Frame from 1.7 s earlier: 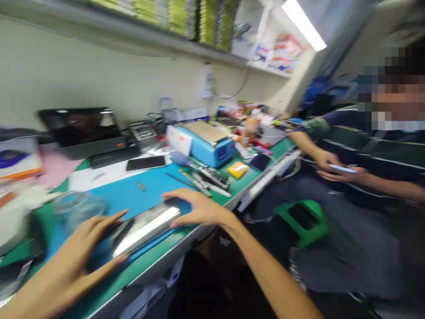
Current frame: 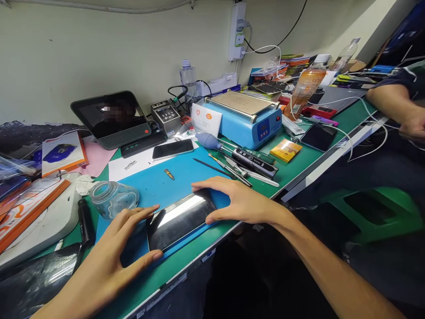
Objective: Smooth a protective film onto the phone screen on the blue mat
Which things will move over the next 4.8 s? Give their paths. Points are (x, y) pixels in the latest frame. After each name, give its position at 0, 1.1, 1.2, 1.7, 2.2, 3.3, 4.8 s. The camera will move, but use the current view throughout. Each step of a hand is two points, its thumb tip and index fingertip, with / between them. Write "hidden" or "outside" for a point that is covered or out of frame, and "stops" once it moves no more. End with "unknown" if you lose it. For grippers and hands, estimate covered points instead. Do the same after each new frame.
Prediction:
left hand: (156, 245)/(155, 209) (157, 244)/(157, 209) (157, 243)/(156, 209) (157, 245)/(158, 212) (137, 230)/(147, 206) (127, 227)/(132, 194) unknown
right hand: (203, 225)/(190, 187) (206, 224)/(192, 189) (206, 225)/(192, 189) (206, 225)/(192, 190) (211, 204)/(197, 183) (244, 204)/(226, 199) (249, 210)/(233, 206)

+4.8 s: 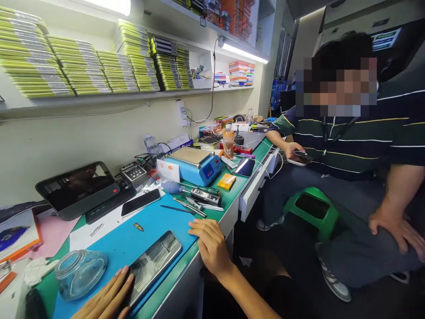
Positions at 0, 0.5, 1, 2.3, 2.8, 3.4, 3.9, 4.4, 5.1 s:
clear screen protector film: hidden hidden (112, 293) (135, 253) (133, 261) stops
right hand: (201, 233)/(188, 234) (201, 233)/(188, 233) (158, 243)/(145, 264) (166, 244)/(163, 211) (163, 250)/(158, 221) (164, 252)/(157, 223) (167, 255)/(156, 226) (167, 254)/(157, 225) (168, 249)/(162, 223)

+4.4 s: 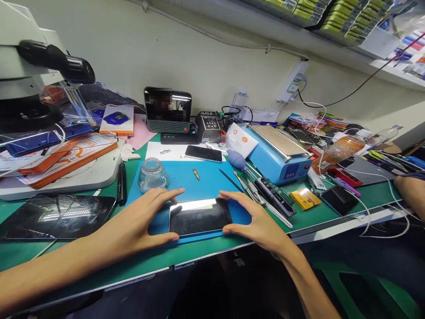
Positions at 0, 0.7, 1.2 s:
left hand: (177, 230)/(183, 190) (156, 209)/(170, 211) (147, 218)/(169, 220)

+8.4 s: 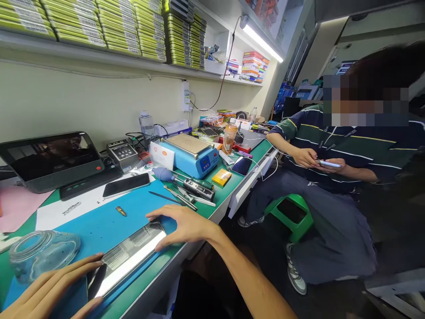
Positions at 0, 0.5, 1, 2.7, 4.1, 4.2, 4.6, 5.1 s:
clear screen protector film: (126, 259) (131, 250) stops
right hand: (153, 252)/(144, 217) (160, 243)/(149, 214) (167, 212)/(152, 221) (157, 246)/(147, 210) (153, 239)/(147, 213) (153, 239)/(148, 214) (154, 239)/(147, 213) (157, 242)/(147, 215)

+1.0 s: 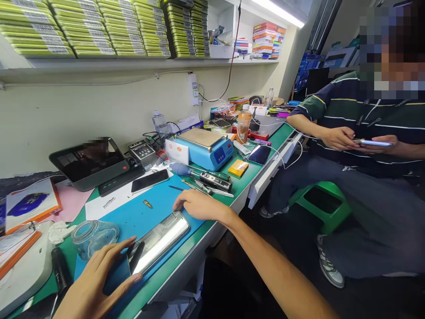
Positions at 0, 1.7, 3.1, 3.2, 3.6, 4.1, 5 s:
right hand: (186, 205)/(174, 215) (180, 237)/(168, 205) (177, 230)/(169, 207) (177, 230)/(169, 208) (178, 230)/(169, 207) (180, 233)/(169, 209) (182, 236)/(169, 209)

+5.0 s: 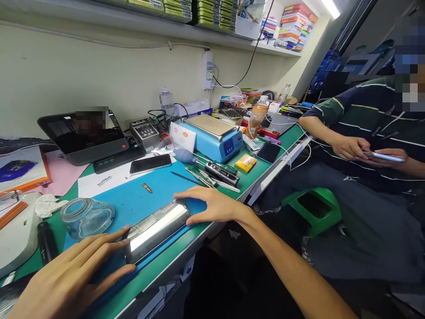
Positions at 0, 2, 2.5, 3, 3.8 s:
right hand: (184, 226)/(173, 196) (182, 227)/(172, 197) (184, 225)/(172, 195) (184, 223)/(174, 197) (183, 216)/(174, 194)

